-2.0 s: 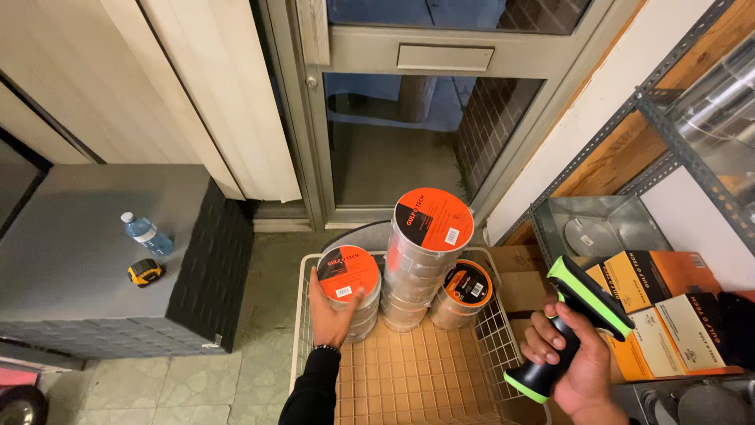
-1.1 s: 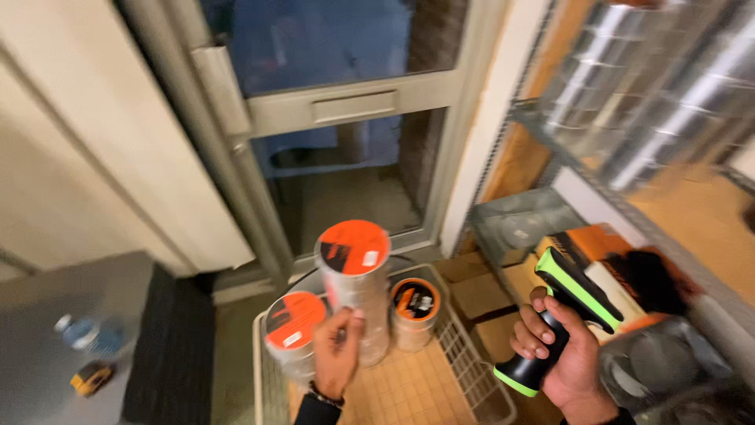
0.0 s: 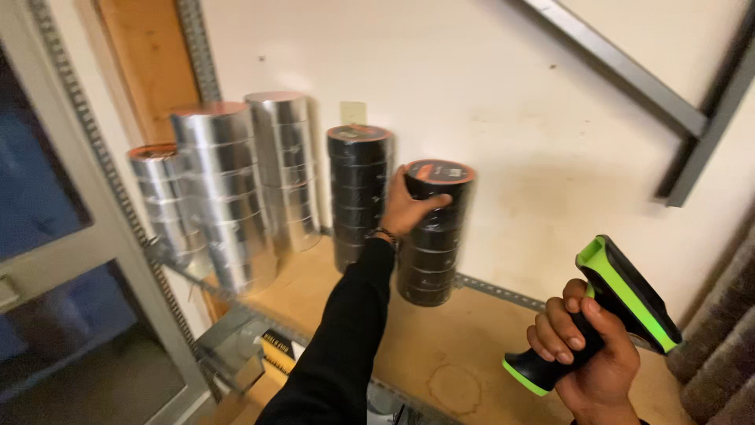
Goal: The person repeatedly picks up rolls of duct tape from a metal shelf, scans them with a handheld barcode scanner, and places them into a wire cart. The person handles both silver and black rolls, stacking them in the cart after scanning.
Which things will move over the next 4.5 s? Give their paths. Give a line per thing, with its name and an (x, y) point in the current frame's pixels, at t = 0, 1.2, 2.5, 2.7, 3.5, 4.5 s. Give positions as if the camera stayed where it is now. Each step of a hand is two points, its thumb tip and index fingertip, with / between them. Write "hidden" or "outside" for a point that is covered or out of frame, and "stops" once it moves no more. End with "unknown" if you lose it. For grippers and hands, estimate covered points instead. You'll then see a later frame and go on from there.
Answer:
black and green barcode scanner: (599, 314) (595, 301) (437, 313) (437, 311) (410, 308) outside
black duct tape roll with orange-rimmed label: (438, 179) (438, 174) (282, 292) (283, 291) (196, 337) outside
left hand: (447, 201)/(414, 167) (465, 193)/(419, 171) (305, 334)/(278, 258) (305, 333)/(276, 257) (243, 370)/(197, 295) outside
right hand: (583, 306)/(574, 313) (581, 294)/(572, 301) (413, 337)/(439, 340) (412, 334)/(439, 340) (403, 299)/(399, 309) outside

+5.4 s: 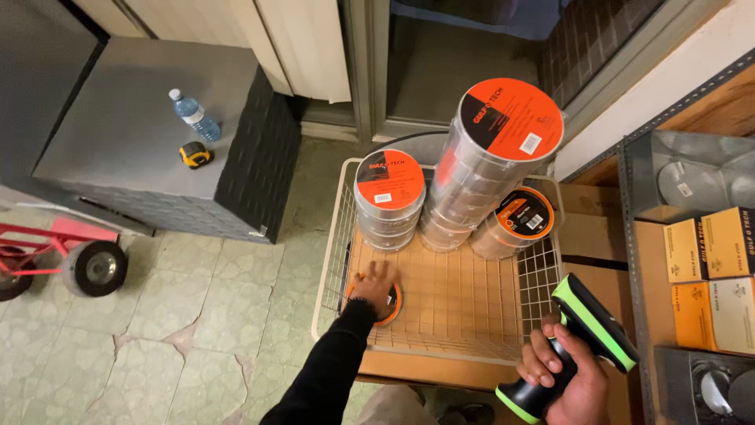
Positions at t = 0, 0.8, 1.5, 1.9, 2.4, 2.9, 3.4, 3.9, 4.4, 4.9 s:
black and green barcode scanner: (570, 348) (679, 376) hidden hidden hidden hidden hidden outside outside outside
black duct tape roll with orange-rimmed label: hidden hidden hidden hidden hidden hidden outside outside (662, 269) (652, 274)
left hand: (390, 307)/(393, 271) (418, 308)/(416, 293) outside unknown
right hand: (557, 334)/(549, 338) (669, 352)/(659, 360) unknown

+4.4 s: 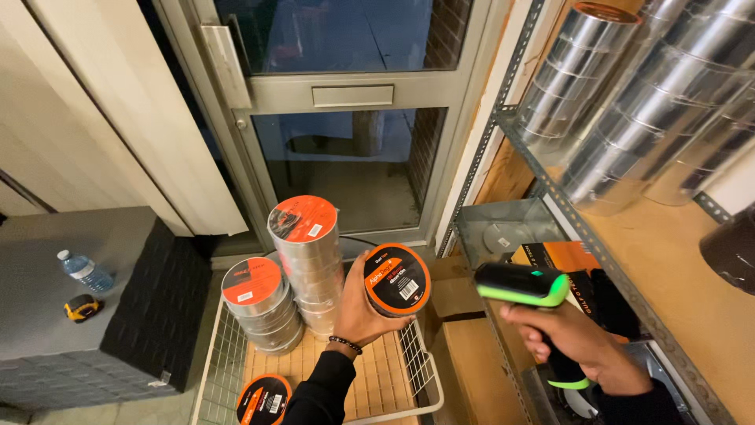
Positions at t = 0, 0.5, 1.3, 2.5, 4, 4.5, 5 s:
black and green barcode scanner: (533, 302) (516, 309) (490, 299) (370, 322) outside outside outside
black duct tape roll with orange-rimmed label: (395, 280) (390, 284) (346, 301) (258, 389) hidden hidden hidden
left hand: (412, 318)/(366, 252) (408, 321)/(365, 258) (369, 336)/(324, 280) (267, 424)/(259, 393) (721, 307)/(662, 301) outside outside
right hand: (508, 308)/(506, 314) (487, 327)/(511, 336) (474, 294)/(471, 303) (357, 316)/(357, 324) outside outside outside

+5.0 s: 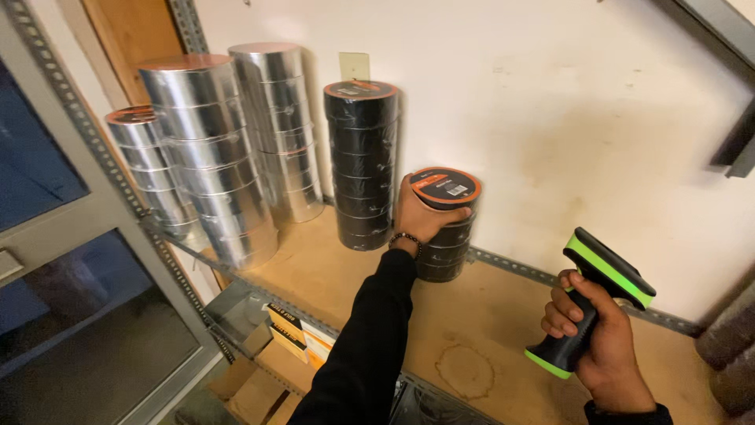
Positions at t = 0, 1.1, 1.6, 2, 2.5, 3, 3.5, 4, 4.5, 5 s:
black and green barcode scanner: (592, 297) (256, 413) outside (234, 414) outside outside outside outside outside outside
black duct tape roll with orange-rimmed label: (445, 192) outside outside outside outside outside outside outside outside outside
left hand: (467, 213)/(421, 177) outside outside outside outside outside outside outside outside outside
right hand: (570, 280)/(567, 290) outside outside (206, 419)/outside outside outside outside outside outside outside

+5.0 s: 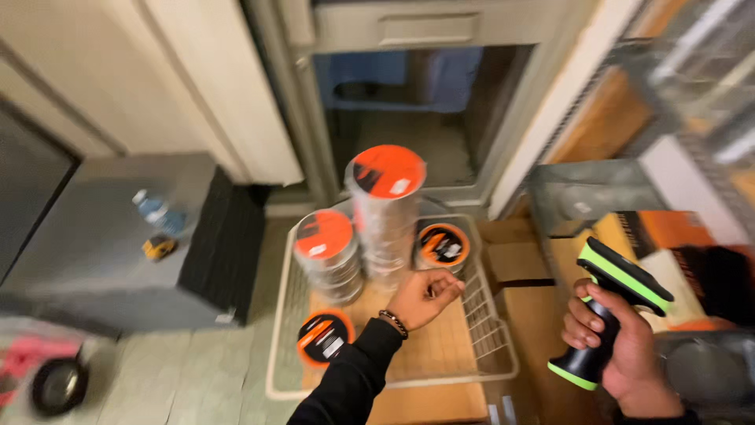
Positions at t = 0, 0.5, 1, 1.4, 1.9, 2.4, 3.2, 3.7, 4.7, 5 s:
black and green barcode scanner: (609, 305) outside outside outside outside outside outside (754, 289) (666, 256) (583, 256)
black duct tape roll with orange-rimmed label: hidden outside outside outside outside outside (586, 209) (578, 213) (473, 240) (405, 279)
left hand: (459, 285)/(461, 293) outside outside outside outside outside (593, 260)/(560, 162) (592, 265)/(551, 168) (496, 285)/(445, 209) (426, 317)/(378, 251)
right hand: (588, 291)/(582, 297) outside outside outside outside outside (719, 300)/(740, 312) (700, 296)/(715, 300) (642, 239)/(635, 246) (565, 243)/(560, 250)

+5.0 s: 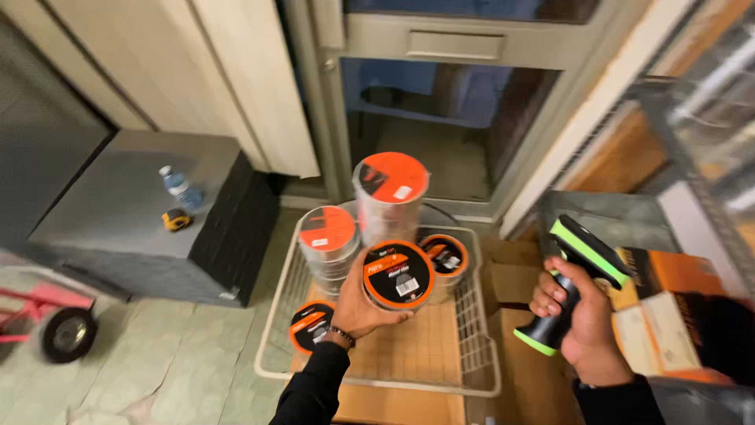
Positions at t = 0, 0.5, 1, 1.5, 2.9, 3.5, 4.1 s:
black and green barcode scanner: (573, 279) (499, 272) (482, 260) (488, 258) outside hidden outside
black duct tape roll with orange-rimmed label: (396, 276) (323, 304) (315, 314) (319, 320) hidden hidden hidden
left hand: (409, 315)/(375, 246) (336, 331)/(303, 283) (327, 345)/(298, 295) (332, 352)/(296, 297) outside outside outside
right hand: (557, 263)/(551, 270) (482, 257)/(480, 265) (468, 246)/(466, 253) (473, 244)/(471, 250) outside outside outside

